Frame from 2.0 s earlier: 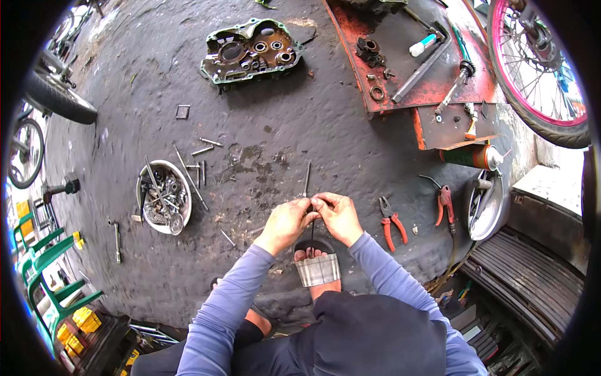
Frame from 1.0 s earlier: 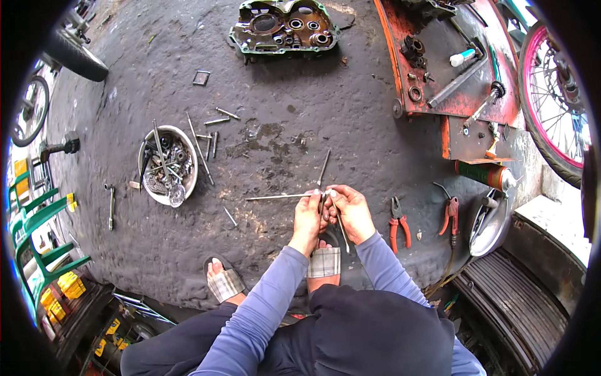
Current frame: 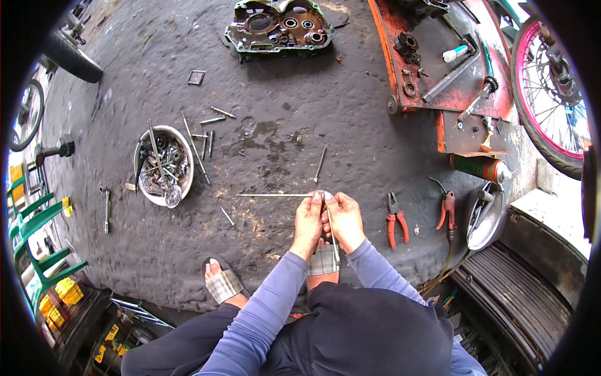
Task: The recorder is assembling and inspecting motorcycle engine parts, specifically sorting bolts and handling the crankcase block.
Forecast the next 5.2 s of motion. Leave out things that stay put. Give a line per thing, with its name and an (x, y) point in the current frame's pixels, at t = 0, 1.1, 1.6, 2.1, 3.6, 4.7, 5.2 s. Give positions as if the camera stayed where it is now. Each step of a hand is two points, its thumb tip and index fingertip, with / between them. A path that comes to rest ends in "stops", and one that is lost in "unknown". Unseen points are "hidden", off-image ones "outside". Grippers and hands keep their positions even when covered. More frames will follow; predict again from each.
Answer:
silver combination wrench: (332, 230) (316, 212) (330, 216) (319, 211) (372, 177) (396, 156) (396, 156)
dark steel combination wrench: hidden (309, 208) (319, 213) hidden hidden hidden (277, 217)
long steel stud bolt: (278, 196) (273, 199) (278, 200) (278, 199) (289, 190) (297, 193) (318, 188)
left hand: (316, 192)/(326, 195) (298, 190)/(318, 196) (321, 229)/(317, 216) (327, 213)/(333, 219) (285, 219)/(268, 218) (308, 194)/(305, 187) (320, 192)/(312, 186)
right hand: (327, 193)/(329, 206) (315, 219)/(315, 202) (329, 227)/(326, 235) (320, 230)/(324, 222) (385, 185)/(388, 181) (328, 194)/(323, 187) (343, 189)/(337, 180)

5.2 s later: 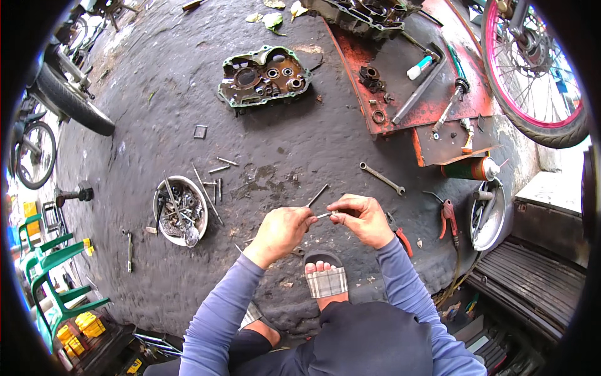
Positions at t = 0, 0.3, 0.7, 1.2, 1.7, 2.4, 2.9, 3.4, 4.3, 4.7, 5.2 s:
long steel stud bolt: (315, 218) (321, 216) (321, 217) (317, 227) (315, 229) (293, 229) (188, 202) (200, 217) (252, 196) (268, 193) (259, 195)
long steel stud bolt: (207, 193) (207, 193) (207, 193) (207, 193) (207, 193) (207, 193) (207, 193) (209, 189) (242, 196) (267, 194) (254, 197)
left hand: (316, 222)/(310, 217) (319, 222)/(311, 215) (321, 220)/(314, 220) (320, 231)/(314, 231) (314, 230)/(311, 228) (288, 229)/(290, 238) (187, 193)/(189, 191) (195, 212)/(194, 207) (252, 196)/(251, 182) (268, 191)/(268, 176) (266, 204)/(263, 186)
right hand: (336, 216)/(330, 209) (340, 213)/(333, 208) (344, 216)/(338, 210) (344, 223)/(340, 214) (342, 224)/(338, 215) (334, 217)/(328, 211) (452, 131)/(456, 123) (225, 215)/(229, 213) (282, 244)/(275, 214) (294, 250)/(289, 221) (288, 264)/(282, 253)

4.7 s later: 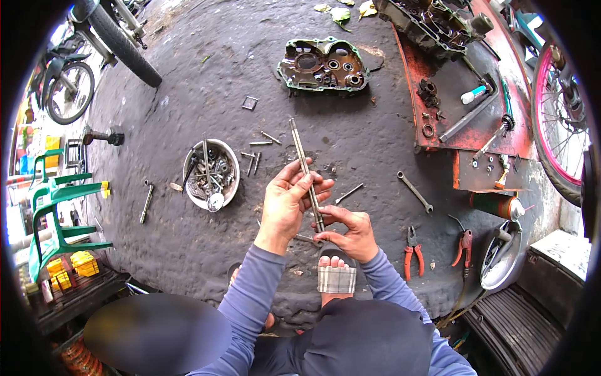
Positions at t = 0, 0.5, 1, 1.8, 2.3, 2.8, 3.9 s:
long steel stud bolt: (306, 177) (299, 175) (285, 189) (295, 184) (296, 183) (458, 98) (473, 85)
long steel stud bolt: (309, 176) (298, 174) (279, 188) (294, 182) hidden hidden hidden
left hand: (308, 174)/(310, 160) (304, 186)/(304, 168) (284, 190)/(291, 183) (210, 158)/(211, 155) (295, 181)/(303, 168) (462, 111)/(467, 103) (487, 97)/(491, 95)
right hand: (317, 238)/(319, 208) (308, 250)/(306, 238) (307, 239)/(305, 214) (305, 230)/(301, 222) (315, 222)/(309, 215) (437, 144)/(437, 132) (450, 102)/(450, 95)

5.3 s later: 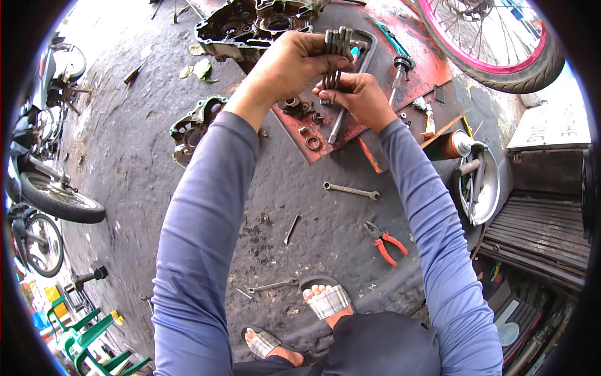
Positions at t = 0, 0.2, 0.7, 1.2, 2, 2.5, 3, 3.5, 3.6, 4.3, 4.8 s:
long steel stud bolt: (334, 58) (336, 60) (333, 65) (336, 64) (259, 232) hidden hidden hidden hidden hidden hidden
left hand: (345, 64)/(350, 59) (345, 65)/(350, 61) (342, 70)/(346, 64) (341, 70)/(345, 65) (251, 227)/(259, 222) (170, 254)/(170, 253) (199, 262)/(198, 262) outside unknown
right hand: (324, 94)/(319, 88) (324, 94)/(319, 89) (335, 90)/(333, 82) (334, 94)/(334, 90) (288, 263)/(288, 260) (200, 276)/(204, 271) (225, 277)/(225, 272) (418, 300)/(424, 296) (423, 346)/(432, 338) unknown

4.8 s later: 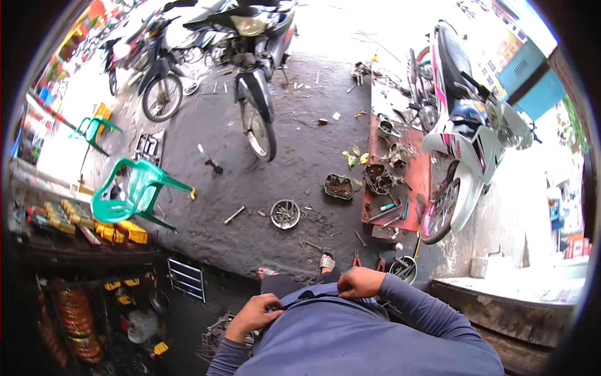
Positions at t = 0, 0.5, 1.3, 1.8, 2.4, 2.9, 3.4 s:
left hand: (284, 313)/(283, 307) (209, 333)/(208, 329) (226, 315)/(233, 315) outside outside outside outside
right hand: (340, 296)/(342, 293) (294, 238)/(304, 238) (137, 248)/(139, 246) (150, 306)/(152, 305) outside outside outside

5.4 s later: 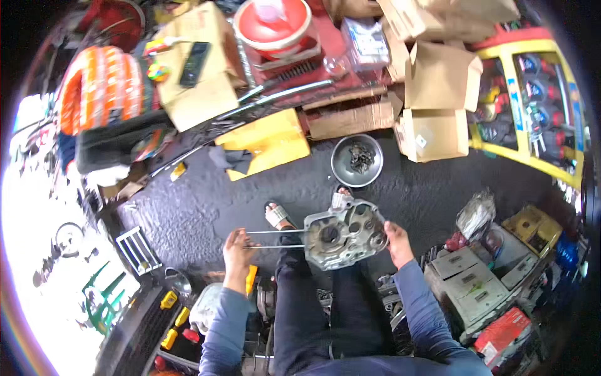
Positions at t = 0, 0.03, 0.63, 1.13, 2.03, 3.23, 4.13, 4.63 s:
silver crankcase half with two studs: (344, 235) (340, 245) (166, 359) (99, 344) (69, 264) (45, 199) hidden hidden
left hand: (245, 230)/(246, 226) (231, 241)/(234, 236) (140, 353)/(137, 348) (121, 373)/(113, 367) (53, 298)/(53, 293) (46, 215)/(48, 204) unknown
right hand: (389, 216)/(382, 221) (386, 226)/(380, 231) (178, 365)/(160, 367) (88, 323)/(80, 326) (62, 260)/(63, 255) (38, 188)/(40, 186) (59, 193)/(60, 192) (80, 193)/(81, 191)

